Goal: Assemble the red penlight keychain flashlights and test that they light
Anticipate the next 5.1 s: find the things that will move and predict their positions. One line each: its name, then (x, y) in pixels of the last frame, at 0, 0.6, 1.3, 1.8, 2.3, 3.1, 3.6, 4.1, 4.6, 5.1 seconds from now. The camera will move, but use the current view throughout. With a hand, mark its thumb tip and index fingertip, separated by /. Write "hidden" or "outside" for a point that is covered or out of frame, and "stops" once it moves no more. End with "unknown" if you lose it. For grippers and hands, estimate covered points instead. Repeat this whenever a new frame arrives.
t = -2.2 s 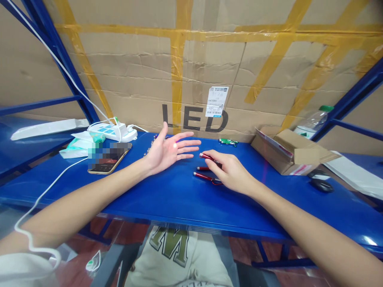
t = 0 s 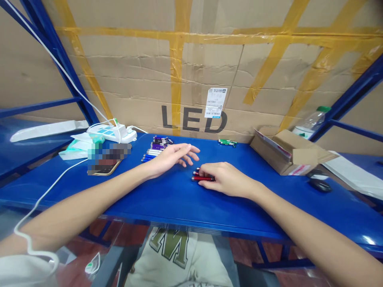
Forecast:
bunch of red keychain flashlights: (203, 178) (204, 177) (203, 176) (202, 177) (200, 176) (177, 182) (158, 179) (152, 170) (156, 171) (145, 164)
left hand: (192, 144)/(199, 152) (199, 157)/(202, 157) (198, 180)/(203, 170) (196, 179)/(202, 173) (197, 180)/(200, 174) (164, 182)/(173, 177) (146, 181)/(152, 175) (141, 171)/(150, 166) (157, 166)/(160, 160) (196, 174)/(197, 167)
right hand: (200, 181)/(204, 182) (205, 164)/(207, 170) (209, 168)/(209, 172) (212, 164)/(211, 170) (207, 165)/(207, 169) (205, 165)/(205, 171) (205, 166)/(204, 171) (205, 166)/(205, 170) (208, 162)/(208, 165) (228, 148)/(227, 141)

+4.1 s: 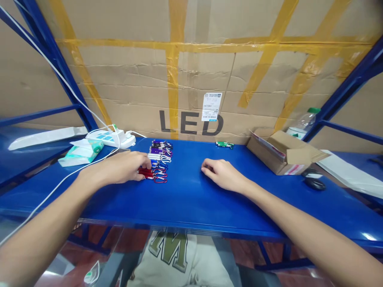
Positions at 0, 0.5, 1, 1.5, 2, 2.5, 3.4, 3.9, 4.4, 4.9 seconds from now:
bunch of red keychain flashlights: (151, 174) (155, 175) (144, 169) stops
bunch of green keychain flashlights: (224, 144) (224, 144) (224, 144) (222, 144) (222, 145) (216, 155) (222, 147) (221, 147) (221, 149) (219, 154)
left hand: (141, 175)/(149, 171) (156, 170)/(159, 164) (195, 177)/(196, 170) (199, 182)/(200, 176) (200, 179)/(201, 177) (195, 178)/(196, 175) stops
right hand: (204, 168)/(203, 173) (206, 164)/(206, 167) (226, 150)/(224, 143) (221, 149)/(221, 142) (226, 149)/(219, 145) (215, 156)/(212, 155) (221, 149)/(223, 141) (221, 150)/(224, 144) (220, 151)/(218, 149) (220, 155)/(221, 153)

